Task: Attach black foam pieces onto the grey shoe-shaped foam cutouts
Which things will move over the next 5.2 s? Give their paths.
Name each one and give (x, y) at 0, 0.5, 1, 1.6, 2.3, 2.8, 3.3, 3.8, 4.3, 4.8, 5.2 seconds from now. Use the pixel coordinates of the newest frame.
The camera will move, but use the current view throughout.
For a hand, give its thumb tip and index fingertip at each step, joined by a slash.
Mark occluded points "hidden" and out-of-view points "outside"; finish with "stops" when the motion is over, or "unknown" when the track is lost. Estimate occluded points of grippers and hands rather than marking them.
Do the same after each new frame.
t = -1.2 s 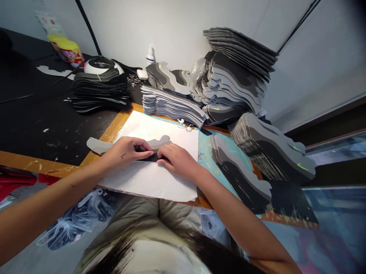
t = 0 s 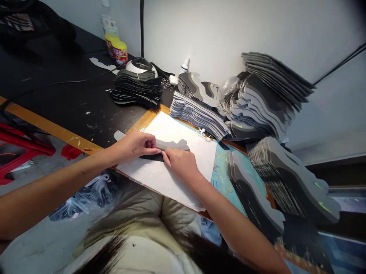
grey shoe-shaped foam cutout: (156, 145) (156, 145) (152, 145) (152, 143) (164, 157) (173, 154) (173, 146) (167, 146) stops
black foam piece: (159, 157) (156, 156) (153, 155) (156, 155) hidden hidden (178, 155) (173, 160) (175, 162) stops
left hand: (163, 152)/(152, 152) (162, 152)/(151, 152) (150, 154)/(146, 151) (142, 177)/(152, 156) (158, 145)/(159, 120) (163, 143)/(161, 140) (146, 141)/(157, 145) (148, 153)/(168, 157) (184, 169)/(192, 165) stops
right hand: (162, 154)/(170, 157) (158, 158)/(170, 158) (155, 156)/(161, 154) (149, 170)/(149, 148) (194, 150)/(191, 145) (211, 158)/(198, 147) (206, 167)/(195, 157) (194, 169)/(193, 159) (191, 171)/(191, 165) (193, 169)/(191, 164) (188, 172)/(191, 168)

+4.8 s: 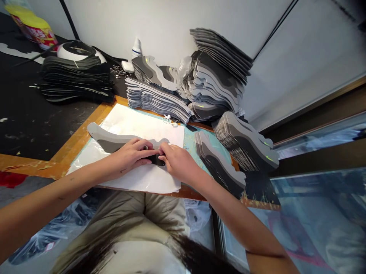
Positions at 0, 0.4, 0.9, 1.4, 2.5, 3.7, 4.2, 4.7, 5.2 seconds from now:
grey shoe-shaped foam cutout: (128, 142) (128, 141) (128, 142) (128, 143) (130, 140) (129, 144) (128, 153) (129, 146) (125, 148)
black foam piece: (142, 156) (143, 155) (143, 156) (143, 158) (141, 157) (140, 152) (140, 157) (139, 161) (138, 164)
left hand: (151, 159)/(160, 153) (150, 159)/(160, 153) (151, 160)/(154, 154) (149, 159)/(156, 162) (137, 169)/(150, 158) (116, 155)/(129, 151) (105, 145)/(102, 120) (114, 159)/(130, 155) (137, 166)/(146, 161)
right hand: (163, 157)/(161, 153) (158, 162)/(161, 157) (158, 163)/(161, 160) (161, 158)/(161, 159) (155, 184)/(155, 157) (156, 163)/(153, 152) (174, 148)/(169, 146) (170, 170)/(157, 153) (158, 171)/(158, 159)

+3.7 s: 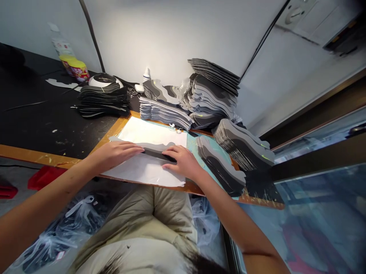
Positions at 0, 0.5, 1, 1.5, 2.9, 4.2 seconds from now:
grey shoe-shaped foam cutout: (143, 147) (147, 149) (143, 149) (139, 151) (143, 152) (141, 154)
black foam piece: (152, 154) (151, 157) (151, 161) (150, 164) (149, 163) (151, 166)
left hand: (134, 154)/(143, 152) (133, 141)/(130, 126) (132, 158)/(144, 156) (149, 164)/(156, 161) (144, 164)/(158, 166) (147, 169)/(156, 167)
right hand: (164, 163)/(162, 154) (179, 143)/(175, 146) (177, 168)/(165, 155) (166, 171)/(166, 161) (163, 165)/(164, 169) (164, 166)/(164, 164)

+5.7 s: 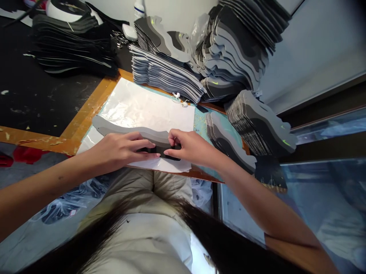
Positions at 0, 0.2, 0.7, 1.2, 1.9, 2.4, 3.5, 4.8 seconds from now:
grey shoe-shaped foam cutout: (137, 134) (137, 134) (136, 133) (136, 134) (136, 135) (135, 135) (139, 139) (163, 152)
black foam piece: (148, 150) (148, 150) (147, 150) (147, 146) (149, 147) (149, 146) (155, 151) (181, 166)
left hand: (140, 151)/(158, 157) (141, 151)/(159, 156) (140, 148)/(160, 155) (151, 158)/(161, 157) (152, 159)/(164, 157) (155, 160)/(169, 156) (109, 151)/(125, 137) unknown
right hand: (166, 153)/(171, 146) (167, 152)/(172, 148) (166, 153)/(171, 149) (171, 153)/(172, 148) (172, 151)/(172, 149) (172, 152)/(172, 148) (210, 151)/(195, 128) (201, 185)/(197, 161)

